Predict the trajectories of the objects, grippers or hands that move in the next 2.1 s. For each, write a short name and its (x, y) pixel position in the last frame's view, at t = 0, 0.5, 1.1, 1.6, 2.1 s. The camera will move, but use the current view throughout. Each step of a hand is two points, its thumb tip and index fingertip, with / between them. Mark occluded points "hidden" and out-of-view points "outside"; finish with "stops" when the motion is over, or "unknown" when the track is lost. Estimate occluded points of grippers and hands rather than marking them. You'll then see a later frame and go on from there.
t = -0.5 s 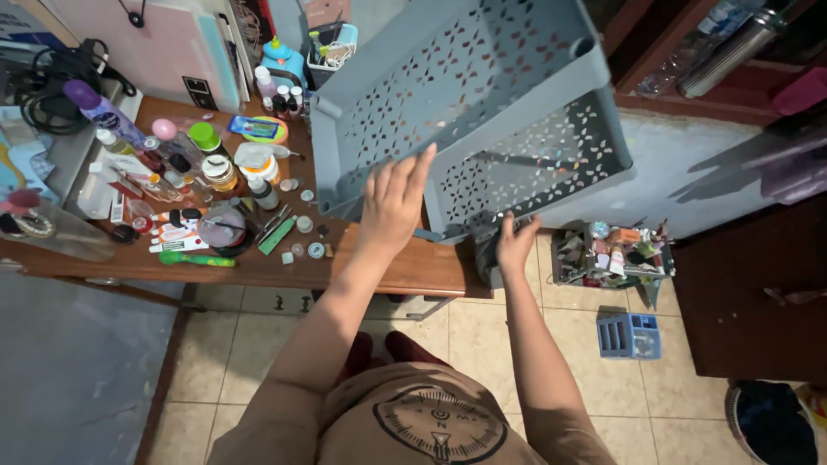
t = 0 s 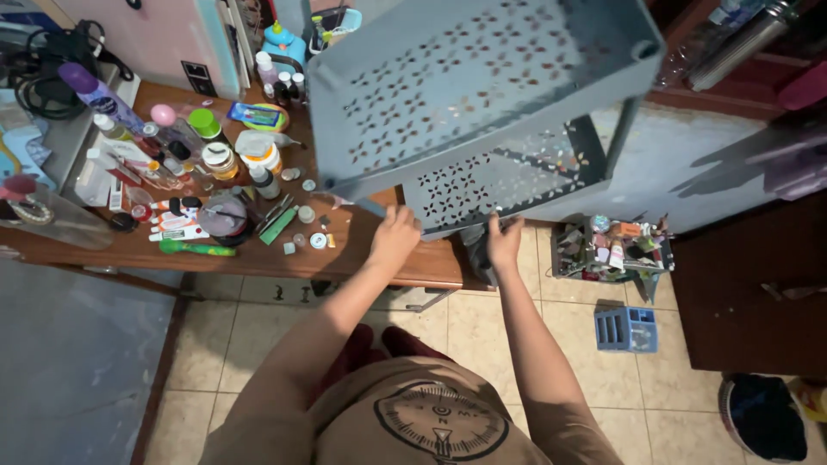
grey two-tier plastic rack: (485, 119) (518, 128) (512, 126) (498, 142) (513, 144)
dark grey cloth: (478, 252) (471, 273) (459, 252) (399, 205) (390, 218)
left hand: (410, 228)/(410, 216) (406, 214)/(403, 207) (391, 227)/(392, 212) (366, 222)/(367, 210) (373, 202)/(358, 190)
right hand: (492, 211)/(507, 207) (472, 232)/(479, 241) (499, 188)/(491, 191) (401, 201)/(422, 169) (383, 209)/(382, 187)

